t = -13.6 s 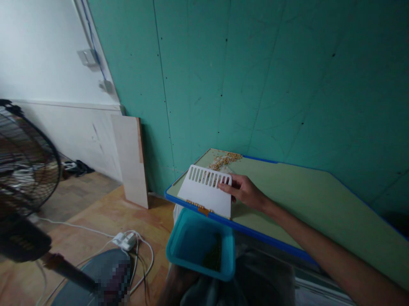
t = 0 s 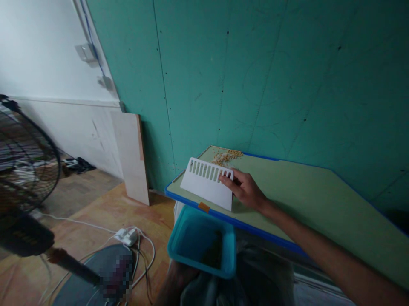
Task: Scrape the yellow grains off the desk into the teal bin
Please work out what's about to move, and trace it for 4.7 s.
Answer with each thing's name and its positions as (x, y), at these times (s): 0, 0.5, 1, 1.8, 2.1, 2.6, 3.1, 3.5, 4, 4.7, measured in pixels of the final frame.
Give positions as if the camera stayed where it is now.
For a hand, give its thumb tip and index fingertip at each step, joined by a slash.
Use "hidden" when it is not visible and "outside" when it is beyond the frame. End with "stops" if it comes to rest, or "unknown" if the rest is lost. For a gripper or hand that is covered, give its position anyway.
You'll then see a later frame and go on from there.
white slotted plastic scraper: (208, 184) (220, 176) (214, 181) (209, 186) (207, 188) (219, 183) (216, 187) (242, 184) (262, 196) (236, 186)
teal plastic bin: hidden hidden hidden (203, 242) (202, 242) (202, 242) (202, 242) (200, 242) (204, 248) (210, 253)
yellow grains: hidden (207, 191) (206, 195) (203, 202) (199, 222) hidden hidden hidden hidden hidden
right hand: (222, 179)/(224, 184) (232, 170)/(232, 173) (226, 175)/(226, 178) (221, 182)/(223, 184) (220, 184)/(221, 186) (232, 177)/(233, 179) (229, 183)/(230, 183) (255, 179)/(255, 172) (275, 189)/(279, 184) (249, 180)/(253, 177)

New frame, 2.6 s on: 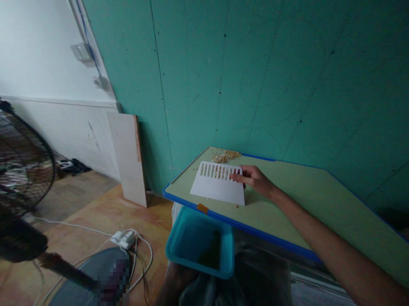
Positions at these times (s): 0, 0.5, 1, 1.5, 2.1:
white slotted plastic scraper: (219, 184) (215, 187) (241, 184) (260, 195) (235, 186)
teal plastic bin: (201, 243) (201, 243) (200, 243) (204, 249) (209, 253)
right hand: (231, 177)/(232, 179) (228, 182)/(230, 183) (253, 179)/(253, 171) (273, 188)/(277, 184) (248, 180)/(252, 177)

